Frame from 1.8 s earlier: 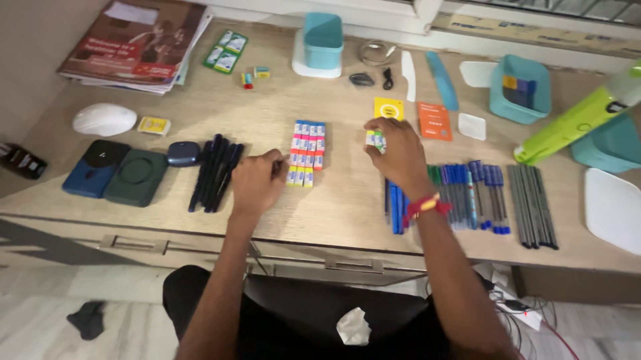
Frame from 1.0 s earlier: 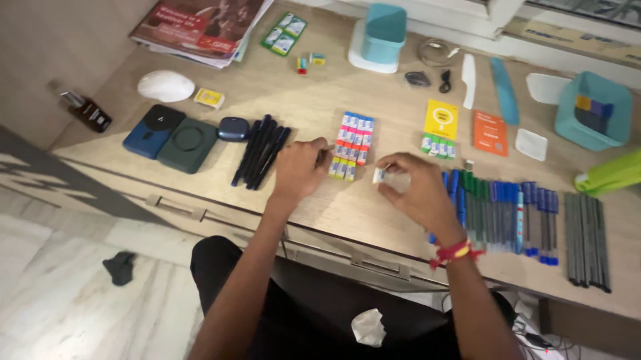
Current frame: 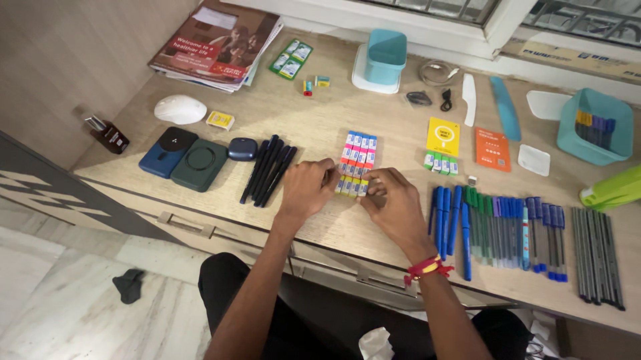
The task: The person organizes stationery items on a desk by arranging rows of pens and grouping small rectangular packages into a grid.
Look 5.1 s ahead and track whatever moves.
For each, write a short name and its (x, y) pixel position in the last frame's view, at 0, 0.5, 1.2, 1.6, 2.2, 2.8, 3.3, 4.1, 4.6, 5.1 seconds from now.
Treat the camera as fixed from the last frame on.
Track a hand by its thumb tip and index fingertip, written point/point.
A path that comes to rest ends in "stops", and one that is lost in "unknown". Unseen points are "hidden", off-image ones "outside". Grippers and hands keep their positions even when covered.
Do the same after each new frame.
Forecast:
green eraser in white sleeve: (429, 161) (429, 161) (429, 161) (429, 161) (426, 161) (367, 205) stops
green eraser in white sleeve: (437, 163) (437, 163) (437, 163) (437, 163) (437, 163) (437, 163) (437, 163) (436, 161) (357, 199) (352, 207)
right hand: (359, 200)/(366, 179) (436, 166)/(449, 145) (461, 161)/(469, 141) (462, 158)/(468, 147) (428, 175)/(426, 151) (369, 220)/(372, 190) (360, 220)/(373, 194) (433, 174)/(436, 147) (355, 213)/(359, 187) (348, 221)/(349, 201)

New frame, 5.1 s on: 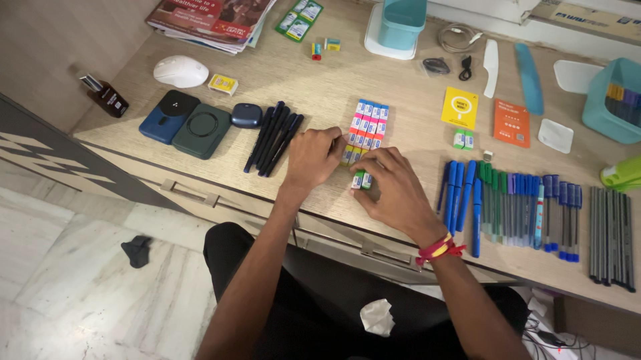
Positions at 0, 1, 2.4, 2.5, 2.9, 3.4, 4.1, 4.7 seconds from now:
green eraser in white sleeve: (459, 138) (438, 134) (351, 177) stops
green eraser in white sleeve: (469, 140) (469, 140) (469, 140) (469, 140) (469, 140) (469, 142) (354, 168) (342, 172)
right hand: (353, 194)/(355, 173) (435, 151)/(443, 122) (349, 194)/(351, 165) (353, 193)/(355, 159) (470, 154)/(460, 123) (463, 152)/(459, 134) (354, 184)/(353, 155) (340, 191)/(344, 161)

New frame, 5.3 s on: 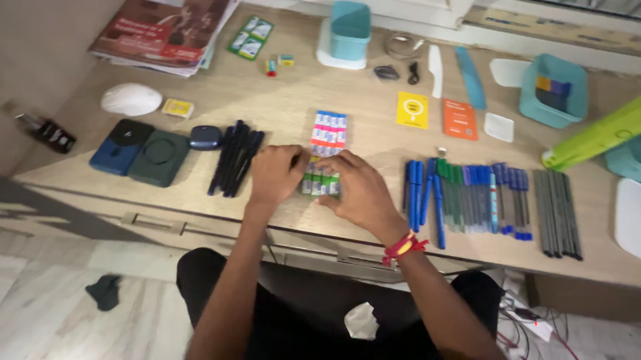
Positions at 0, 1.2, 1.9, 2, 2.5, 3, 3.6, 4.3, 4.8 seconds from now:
left hand: (307, 152)/(301, 161) (307, 197)/(292, 177) (319, 196)/(307, 174) (317, 193)/(307, 158) (321, 193)/(311, 158) (318, 192)/(306, 153) (316, 191)/(303, 152) (314, 180)/(301, 150) (298, 173)/(296, 169)
right hand: (317, 204)/(318, 165) (326, 204)/(346, 168) (329, 201)/(349, 170) (332, 203)/(351, 173) (335, 196)/(346, 179) (338, 196)/(350, 174) (329, 193)/(344, 173) (335, 191)/(349, 169) (339, 195)/(346, 179)

